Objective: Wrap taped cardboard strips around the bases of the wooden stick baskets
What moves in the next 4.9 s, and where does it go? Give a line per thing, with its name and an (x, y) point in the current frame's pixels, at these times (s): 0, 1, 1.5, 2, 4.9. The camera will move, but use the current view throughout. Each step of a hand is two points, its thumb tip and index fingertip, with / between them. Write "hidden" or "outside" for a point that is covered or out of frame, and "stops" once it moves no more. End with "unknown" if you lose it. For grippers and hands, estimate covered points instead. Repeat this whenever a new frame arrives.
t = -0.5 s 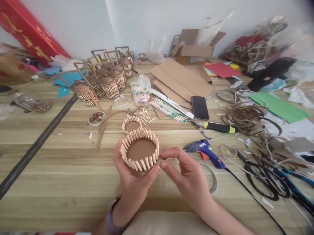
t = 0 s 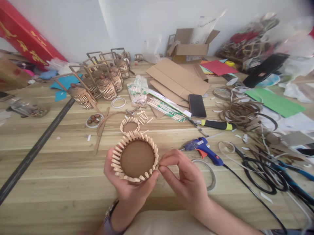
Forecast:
round wooden stick basket: (136, 158) (137, 166) (139, 165) (144, 161) (161, 124)
left hand: (153, 166)/(113, 150) (153, 174)/(119, 152) (154, 178)/(124, 148) (160, 178)/(139, 151) unknown
right hand: (161, 166)/(161, 170) (161, 172)/(168, 179) (163, 167)/(161, 177) (173, 170)/(166, 186) outside

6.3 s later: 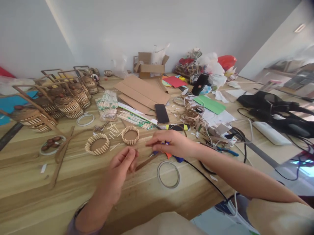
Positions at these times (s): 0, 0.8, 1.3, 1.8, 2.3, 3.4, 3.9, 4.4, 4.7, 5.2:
long brown cardboard strip: (146, 161) (147, 176) (146, 186) (152, 184) (161, 180) (165, 187) (165, 188) (156, 184) (158, 185) (161, 181)
left hand: (140, 148)/(140, 159) (126, 180)/(124, 192) (115, 193)/(110, 205) (118, 196)/(123, 198) (122, 194)/(123, 196) (121, 187)/(125, 187) (120, 189)/(123, 195) (111, 185)/(113, 192) (122, 183)/(123, 186) (126, 181)/(127, 186)
right hand: (151, 149)/(145, 147) (168, 174)/(167, 175) (170, 176)/(181, 180) unknown

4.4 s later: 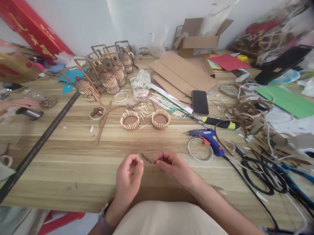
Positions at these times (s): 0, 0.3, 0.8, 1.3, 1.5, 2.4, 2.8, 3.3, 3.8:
long brown cardboard strip: (184, 174) (185, 176) (191, 174) (188, 170) (187, 168) (186, 168) (191, 178) (193, 179) (195, 179)
left hand: (139, 159)/(140, 165) (149, 161)/(149, 163) (153, 161)/(153, 165) (152, 163)/(153, 166) (150, 165)/(150, 168) (148, 162)/(144, 168) (151, 159)/(157, 158) (150, 161)/(156, 161) (150, 165)/(151, 173)
right hand: (154, 162)/(154, 162) (156, 159)/(150, 156) (158, 160)/(151, 161) (157, 162)/(151, 164) (157, 163)/(151, 165) (160, 155)/(159, 156) (157, 158)/(155, 160) (157, 161)/(155, 163) (158, 164)/(154, 168)

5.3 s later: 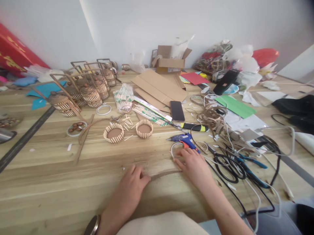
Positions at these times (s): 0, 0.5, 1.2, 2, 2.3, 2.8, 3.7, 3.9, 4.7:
long brown cardboard strip: (166, 173) (173, 176) (166, 170) (156, 175) (170, 176) (177, 173) (179, 171) stops
thin white tape roll: (181, 151) (161, 163) (160, 139) (151, 136) (164, 169) (154, 189) (152, 190) (153, 192) (154, 196)
left hand: (141, 180)/(147, 183) (146, 178)/(150, 172) (145, 178)/(148, 167) (146, 188)/(148, 179) (146, 195)/(149, 182) (142, 206)/(146, 191) (141, 207)/(143, 193) stops
right hand: (175, 159)/(176, 159) (164, 171)/(165, 176) (156, 143)/(154, 147) (139, 134)/(136, 136) (159, 168)/(159, 172) (153, 182)/(155, 187) (147, 178)/(149, 184) stops

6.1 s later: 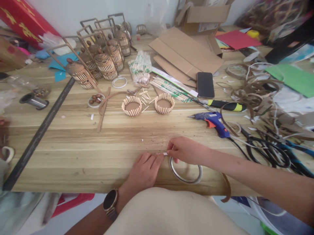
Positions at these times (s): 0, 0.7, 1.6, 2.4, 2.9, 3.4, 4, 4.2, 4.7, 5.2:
long brown cardboard strip: (210, 163) (210, 162) (190, 145) (177, 149) (184, 151) (185, 147) (184, 150) stops
thin white tape roll: (186, 168) (189, 167) (188, 158) (188, 140) (209, 139) (225, 156) (184, 155) (182, 153) (181, 150) (181, 149)
left hand: (157, 162)/(162, 155) (163, 162)/(165, 155) (165, 152)/(161, 158) (151, 150)/(150, 158) (146, 153)/(151, 155) (149, 160)/(157, 154) (151, 162)/(159, 153) (151, 163)/(158, 154) (151, 163)/(158, 155) (152, 161)/(158, 152)
right hand: (171, 152)/(170, 157) (174, 153)/(177, 160) (180, 154)/(180, 161) (187, 146)/(174, 131) (202, 146)/(193, 135) (208, 142)/(197, 145) (169, 152)/(165, 156) (168, 152)/(165, 155) (166, 152)/(165, 154) (163, 154)/(166, 153)

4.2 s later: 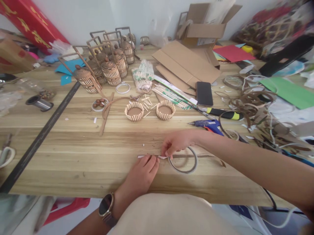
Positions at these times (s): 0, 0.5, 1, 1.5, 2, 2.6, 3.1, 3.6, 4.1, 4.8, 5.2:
long brown cardboard strip: (184, 156) (184, 156) (184, 156) (183, 156) (184, 156) (183, 156) (183, 157) (183, 151) (169, 136) (172, 164) (172, 162)
thin white tape roll: (183, 159) (182, 156) (181, 155) (193, 164) (195, 165) (196, 167) (195, 167) (192, 159) (188, 157) (183, 154) (194, 151)
left hand: (151, 168)/(159, 160) (152, 168)/(158, 160) (152, 166)/(159, 157) (152, 165)/(159, 157) (152, 165)/(159, 157) (151, 165)/(159, 157) (154, 164)/(161, 157) (167, 160)/(167, 168) (158, 151)/(158, 157) (155, 159)/(160, 162) (157, 163)/(159, 169)
right hand: (168, 158)/(165, 161) (166, 157)/(165, 160) (164, 159)/(167, 159) (173, 154)/(181, 159) (175, 154)/(178, 159) (176, 155)/(177, 159) (177, 155)/(177, 159) (178, 158)/(177, 161) (183, 170)/(181, 175) (189, 164)/(172, 145) (194, 164)/(172, 149)

